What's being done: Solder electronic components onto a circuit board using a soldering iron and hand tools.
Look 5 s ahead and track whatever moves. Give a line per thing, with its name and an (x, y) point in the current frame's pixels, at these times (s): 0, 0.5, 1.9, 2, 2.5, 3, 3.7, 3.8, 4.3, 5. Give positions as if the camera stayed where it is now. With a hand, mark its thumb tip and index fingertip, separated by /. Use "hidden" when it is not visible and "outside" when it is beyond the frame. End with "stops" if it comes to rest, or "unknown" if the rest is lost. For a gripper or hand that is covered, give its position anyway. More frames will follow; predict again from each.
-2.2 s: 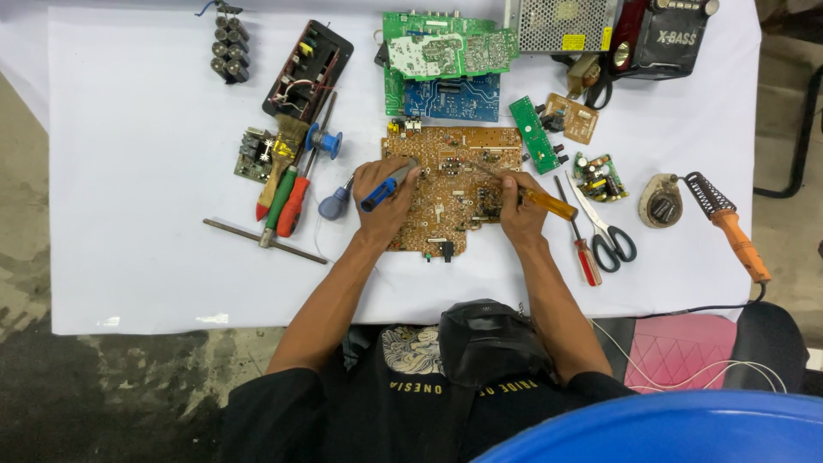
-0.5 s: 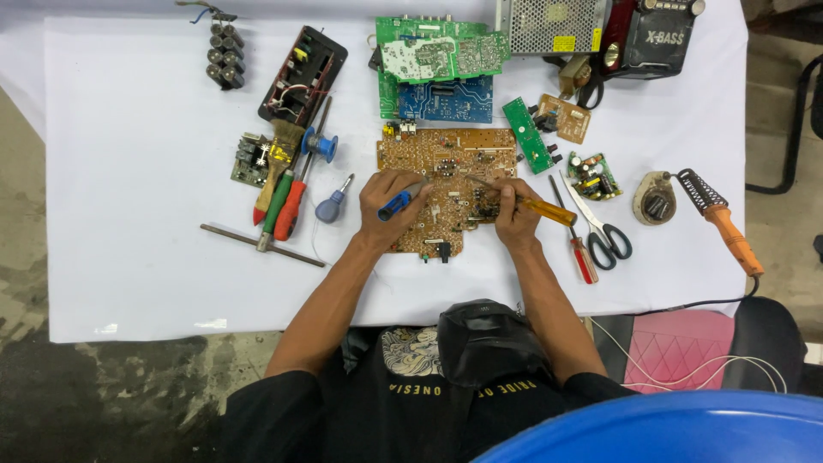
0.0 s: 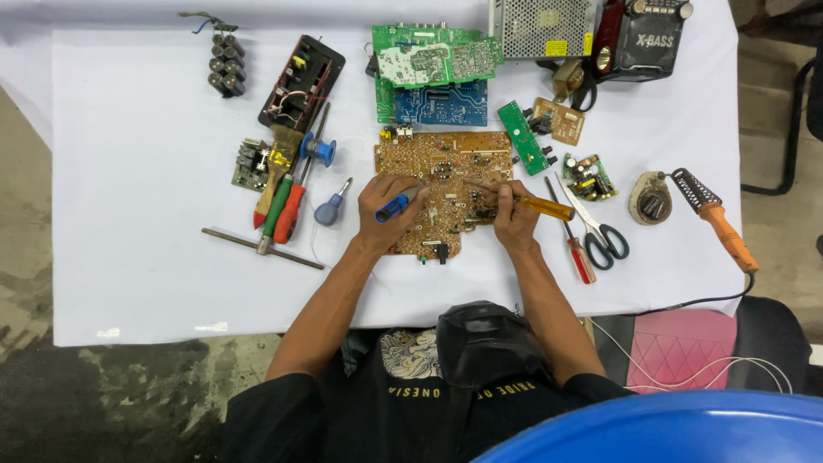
large circuit board, brown and green sides: (441, 190) (441, 190) (441, 190) (441, 190) (458, 181) (462, 185) (474, 173) (469, 185) (457, 183) (456, 179)
blue and silver desoldering pump: (401, 201) (412, 224) (374, 255) (347, 221) stops
yellow-handled screwdriver: (525, 201) (518, 217) hidden hidden (576, 235) stops
narrow green circuit board with knobs: (523, 138) (523, 138) (523, 138) (523, 138) (523, 138) (523, 138) (523, 138) (523, 138) (523, 138) (540, 113)
left hand: (428, 187)/(422, 184) (432, 205)/(427, 196) (367, 220)/(379, 187) (394, 237)/(385, 194) (427, 252)/(418, 202) (438, 265)/(415, 205) (383, 208)/(380, 174) (390, 206)/(387, 175) (426, 217)/(403, 188) (444, 241)/(406, 192)
right hand: (504, 185)/(488, 191) (491, 196)/(480, 200) (513, 196)/(503, 187) (498, 201)/(492, 176) (486, 170)/(492, 124) (492, 177)/(499, 122) (520, 192)/(522, 197) (507, 223)/(507, 225) (477, 245)/(482, 222) (541, 132)/(548, 106)

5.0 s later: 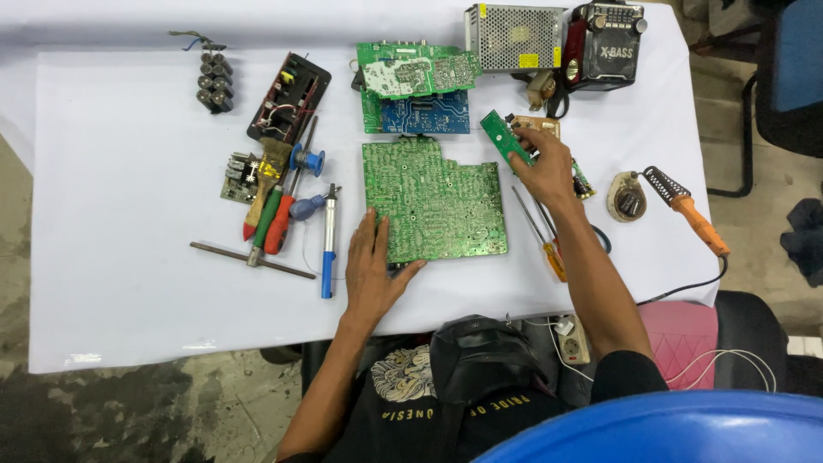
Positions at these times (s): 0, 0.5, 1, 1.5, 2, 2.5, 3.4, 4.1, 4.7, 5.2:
large circuit board, brown and green sides: (432, 203) (431, 204) (448, 196) stops
narrow green circuit board with knobs: (507, 140) (493, 111) (504, 112) stops
blue solder spool: (307, 159) (307, 159) (307, 159) (315, 154) (399, 202) (332, 188) (253, 146) (323, 148) stops
left hand: (426, 262)/(386, 216) (420, 263)/(377, 219) (420, 243)/(388, 206) (325, 157)/(297, 134) (418, 217)/(390, 180) (358, 198)/(325, 164) (276, 156)/(247, 124) (360, 192)/(334, 163) (361, 212)/(355, 185) (427, 231)/(430, 228)
right hand: (511, 156)/(516, 132) (517, 112)/(505, 93) (497, 197)/(506, 178) (517, 206)/(519, 196) (428, 198)/(413, 157) (436, 213)/(428, 211) (567, 242)/(552, 249) (544, 216)/(542, 208) (487, 225)/(480, 216) (447, 221)/(443, 217)

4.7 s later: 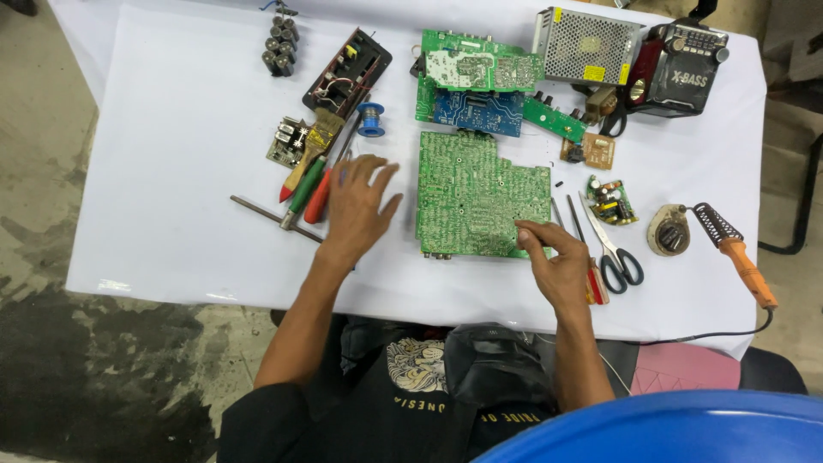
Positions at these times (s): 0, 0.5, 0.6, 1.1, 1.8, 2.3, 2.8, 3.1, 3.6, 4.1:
blue solder spool: (370, 120) (370, 120) (370, 120) (370, 120) (370, 120) (384, 129) (388, 135) stops
left hand: (396, 197)/(395, 169) (459, 227)/(462, 224) (459, 226)/(460, 224) (461, 224)/(467, 223) (456, 222)/(461, 221) (458, 224)/(458, 224) (463, 222)/(466, 220) (467, 225)/(472, 222) (473, 217)/(479, 214) (476, 206)/(479, 205)
right hand: (521, 232)/(515, 222) (481, 221)/(478, 215) (480, 217)/(477, 215) (476, 214)/(475, 216) (417, 136)/(413, 106) (396, 146)/(382, 128) (476, 201)/(466, 193) (485, 219)/(480, 213) (491, 215)/(487, 212) (546, 201)/(545, 197)

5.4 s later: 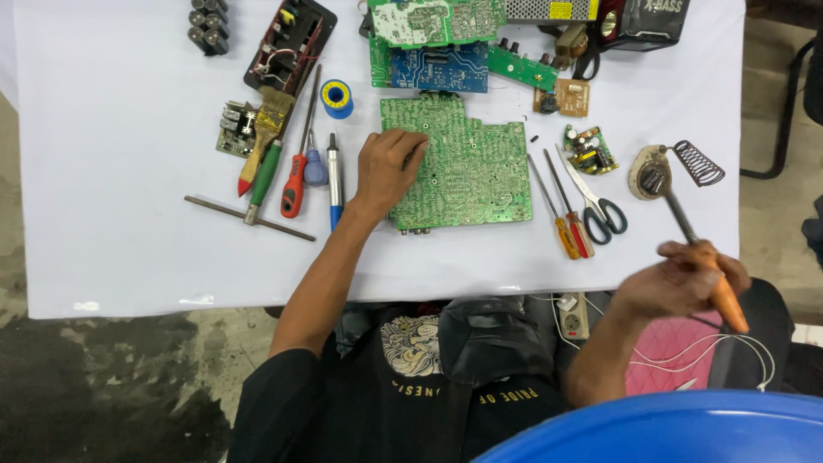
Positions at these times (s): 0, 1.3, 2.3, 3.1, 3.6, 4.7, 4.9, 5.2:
orange-handled soldering iron: (705, 261) (510, 175) stops
left hand: (423, 143)/(426, 139) (434, 146)/(434, 147) stops
right hand: (713, 274)/(723, 266) (513, 171)/(513, 163) (507, 171)/(506, 164) (504, 172)/(504, 166) (504, 173)/(505, 167) (511, 171)/(509, 164) (511, 174)/(509, 167) (504, 176)/(505, 169)

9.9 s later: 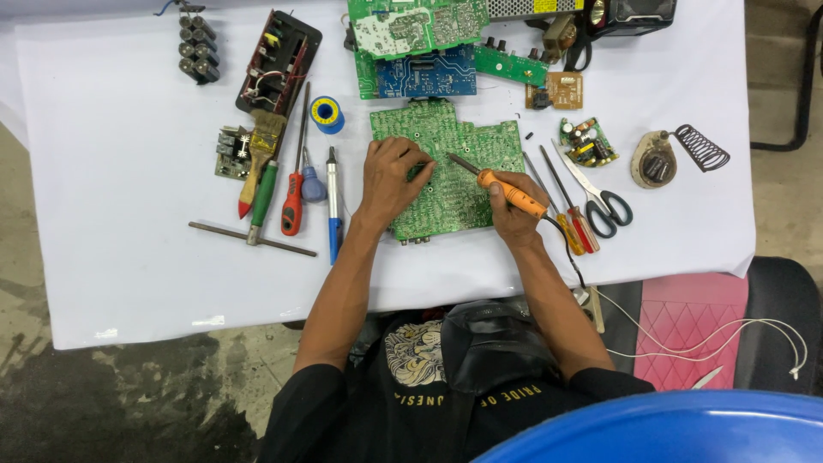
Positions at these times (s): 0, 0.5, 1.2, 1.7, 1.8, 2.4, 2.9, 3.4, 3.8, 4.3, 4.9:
right hand: (494, 182)/(495, 174) (494, 182)/(495, 174) (496, 182)/(496, 175) (494, 182)/(495, 175) (496, 184)/(495, 176) (494, 182)/(495, 175) (493, 181)/(494, 174) (495, 182)/(494, 175) (494, 182)/(495, 175) (492, 181)/(493, 174) (507, 167)/(504, 161)

